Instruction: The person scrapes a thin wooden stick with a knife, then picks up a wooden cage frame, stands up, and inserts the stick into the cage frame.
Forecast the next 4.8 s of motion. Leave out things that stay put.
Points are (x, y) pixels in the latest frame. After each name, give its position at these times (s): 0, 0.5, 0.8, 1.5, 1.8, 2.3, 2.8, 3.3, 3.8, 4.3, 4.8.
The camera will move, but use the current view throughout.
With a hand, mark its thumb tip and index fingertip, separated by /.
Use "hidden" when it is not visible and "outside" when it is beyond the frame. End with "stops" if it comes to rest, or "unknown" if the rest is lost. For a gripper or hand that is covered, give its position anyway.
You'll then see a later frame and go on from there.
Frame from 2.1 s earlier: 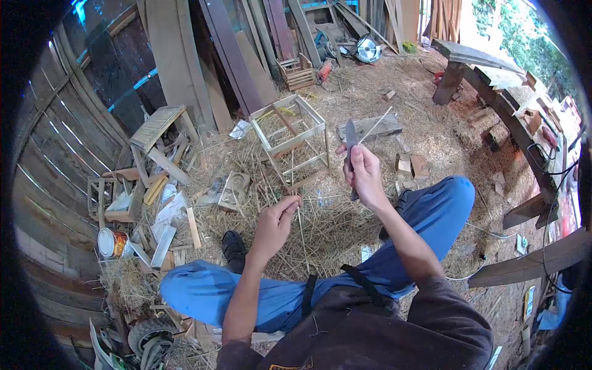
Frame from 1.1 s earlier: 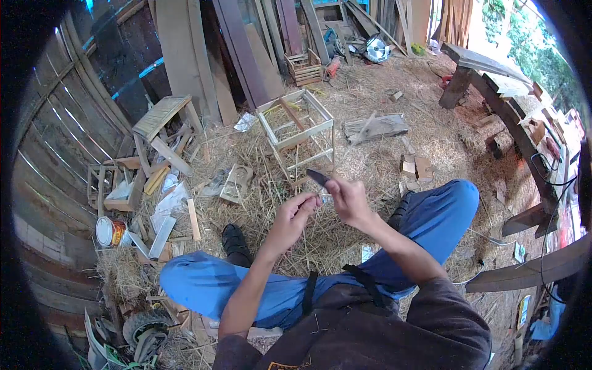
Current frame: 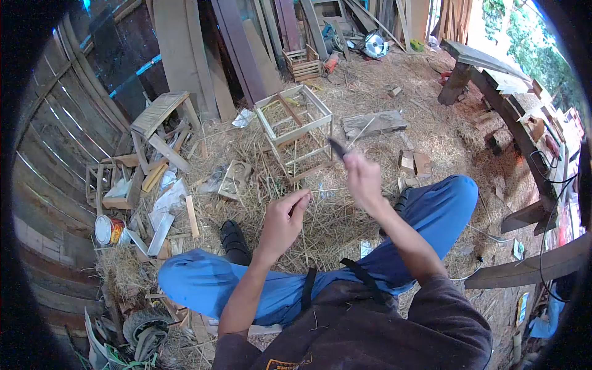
knife with dark handle: (345, 156) (333, 164) (328, 169) (349, 149) (345, 154) (331, 175) (340, 164) (336, 165) (332, 164) (319, 180) (317, 182)
thin wooden stick: (341, 154) (339, 153) (335, 151) (337, 152) (337, 153) (337, 151) (337, 148) (335, 145) (334, 150) (327, 150) (328, 150)
left hand: (306, 198)/(307, 192) (308, 198)/(313, 200) (310, 196)/(316, 200) (304, 196)/(307, 195) (308, 196)/(311, 199) (310, 196)/(314, 200) (308, 198)/(311, 196) (307, 198)/(311, 199) (307, 194)/(310, 195) (305, 195)/(311, 195) (301, 196)/(306, 192)
right hand: (343, 158)/(342, 164) (335, 162)/(338, 171) (334, 164)/(332, 169) (348, 150)/(346, 158) (345, 153)/(340, 160) (332, 172)/(336, 177) (341, 164)/(342, 172) (336, 167)/(336, 170) (330, 166)/(333, 171) (323, 177)/(327, 178) (316, 185)/(317, 178)

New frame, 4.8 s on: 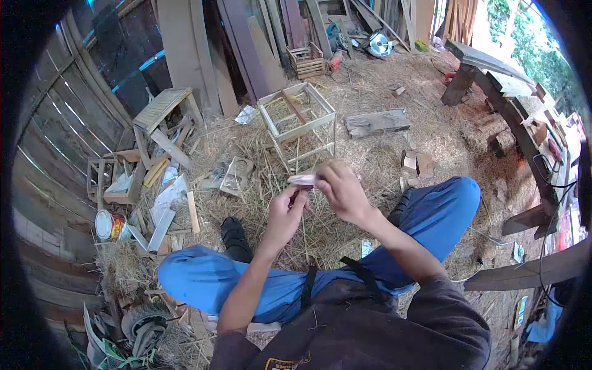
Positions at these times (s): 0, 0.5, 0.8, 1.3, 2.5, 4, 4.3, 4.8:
knife with dark handle: (320, 179) (318, 193) (321, 191) (358, 154) (318, 193) (367, 136) (385, 123) (337, 177)
thin wooden stick: (331, 148) (337, 147) (340, 144) (351, 157) (334, 151) (342, 157) (343, 161) (303, 178)
left hand: (304, 194)/(309, 189) (307, 205)/(312, 194) (307, 206)/(315, 195) (317, 208)/(326, 206) (307, 201)/(311, 184) (310, 206)/(313, 195) (304, 206)/(308, 195) (281, 190)/(283, 182)
right hand: (319, 182)/(320, 176) (309, 206)/(320, 188) (313, 205)/(323, 187) (354, 156)/(354, 153) (312, 204)/(309, 178) (351, 148)/(363, 140) (380, 124)/(385, 127) (328, 178)/(337, 170)

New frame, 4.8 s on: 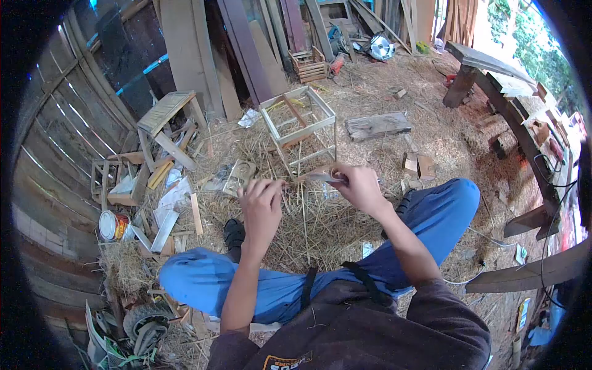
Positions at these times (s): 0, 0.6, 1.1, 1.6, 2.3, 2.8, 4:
knife with dark handle: (335, 179) (324, 195) (345, 185) (316, 190) (349, 155) (325, 185) (318, 199)
thin wooden stick: (302, 179) (265, 159) (287, 158) (301, 157) (331, 152) (324, 158) (327, 158)
left hand: (280, 191)/(283, 183) (288, 183)/(290, 177) (285, 182)/(293, 180) (295, 191)/(300, 183) (310, 202)/(315, 201) (301, 201)/(305, 199) (305, 214)/(312, 199)
right hand: (327, 179)/(335, 171) (307, 200)/(309, 208) (329, 190)/(343, 178) (313, 194)/(318, 185) (339, 162)/(350, 155) (316, 190)/(326, 179) (308, 214)/(323, 197)

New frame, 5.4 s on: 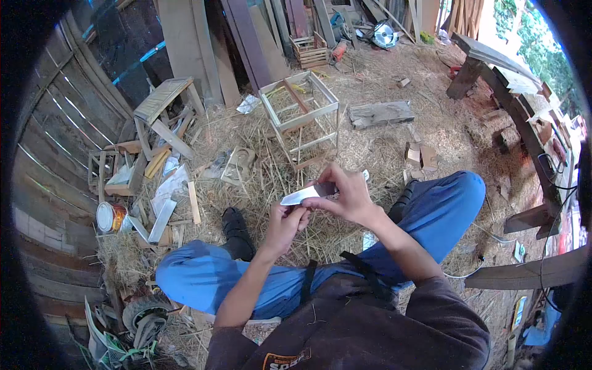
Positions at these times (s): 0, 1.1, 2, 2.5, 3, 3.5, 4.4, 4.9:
knife with dark handle: (321, 190) (326, 186) (341, 164) (333, 174) (331, 186) (337, 178) (323, 188) (334, 180)
left hand: (305, 202)/(313, 197) (310, 205)/(313, 187) (310, 199)/(313, 184) (318, 189)/(322, 178) (316, 200)/(321, 177) (317, 193)/(321, 176) (314, 198)/(315, 176) (313, 193)/(317, 173)
right hand: (308, 205)/(323, 178) (314, 202)/(332, 178) (329, 167)/(332, 158) (325, 178)/(326, 169) (320, 201)/(324, 169) (327, 188)/(339, 170) (314, 199)/(323, 185) (322, 195)/(336, 179)

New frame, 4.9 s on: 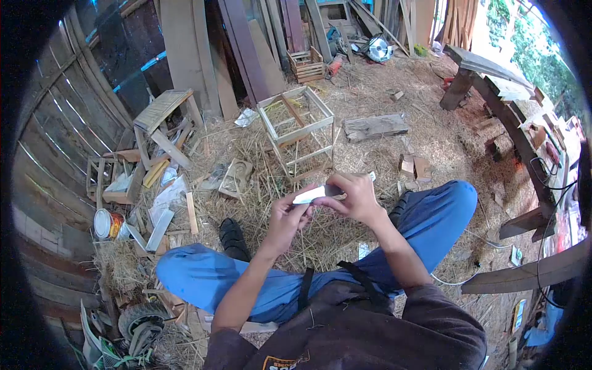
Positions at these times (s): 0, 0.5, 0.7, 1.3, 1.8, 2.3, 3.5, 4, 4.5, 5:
knife with dark handle: (329, 190) (346, 177) (315, 199) (325, 192) (325, 188) (357, 148) (343, 151) (337, 151) (354, 147) (320, 183)
left hand: (309, 202)/(313, 183) (303, 200)/(306, 187) (306, 207)/(308, 191) (305, 205)/(310, 188) (302, 204)/(308, 198) (313, 207)/(316, 193) (303, 198)/(305, 185) (309, 201)/(312, 189) stops
right hand: (318, 204)/(331, 189) (336, 182)/(344, 175) (307, 211)/(318, 197) (314, 204)/(326, 187) (317, 196)/(328, 187) (353, 149)/(359, 156) (348, 146)/(344, 167) (342, 146)/(338, 169) (355, 146)/(348, 164) (327, 178)/(324, 183)

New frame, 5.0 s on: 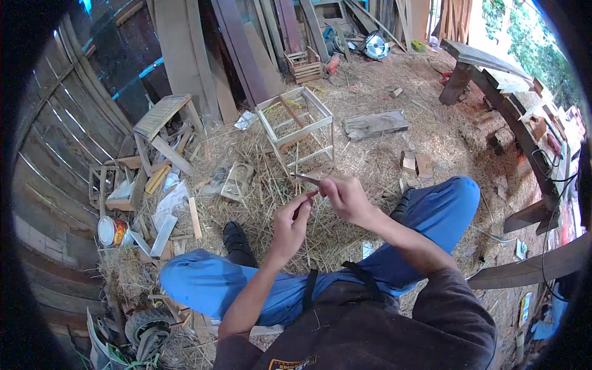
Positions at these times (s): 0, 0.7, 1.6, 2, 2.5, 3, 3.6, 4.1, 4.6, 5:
knife with dark handle: (320, 184) (322, 179) (315, 182) (323, 166) (330, 165) (315, 181) (323, 172) (319, 174) (337, 152) (337, 150)
thin wooden stick: (337, 167) (333, 168) (322, 166) (320, 167) (324, 170) (323, 171) (324, 173) (320, 172) (324, 168) (325, 170)
right hand: (327, 179)/(324, 184) (329, 175)/(325, 178) (328, 170)/(325, 173) (324, 165)/(322, 171) (332, 164)/(329, 169) (316, 181)/(316, 183) (325, 172)/(327, 178) (317, 176)/(318, 177) (336, 155)/(337, 161) (339, 153)/(340, 157)

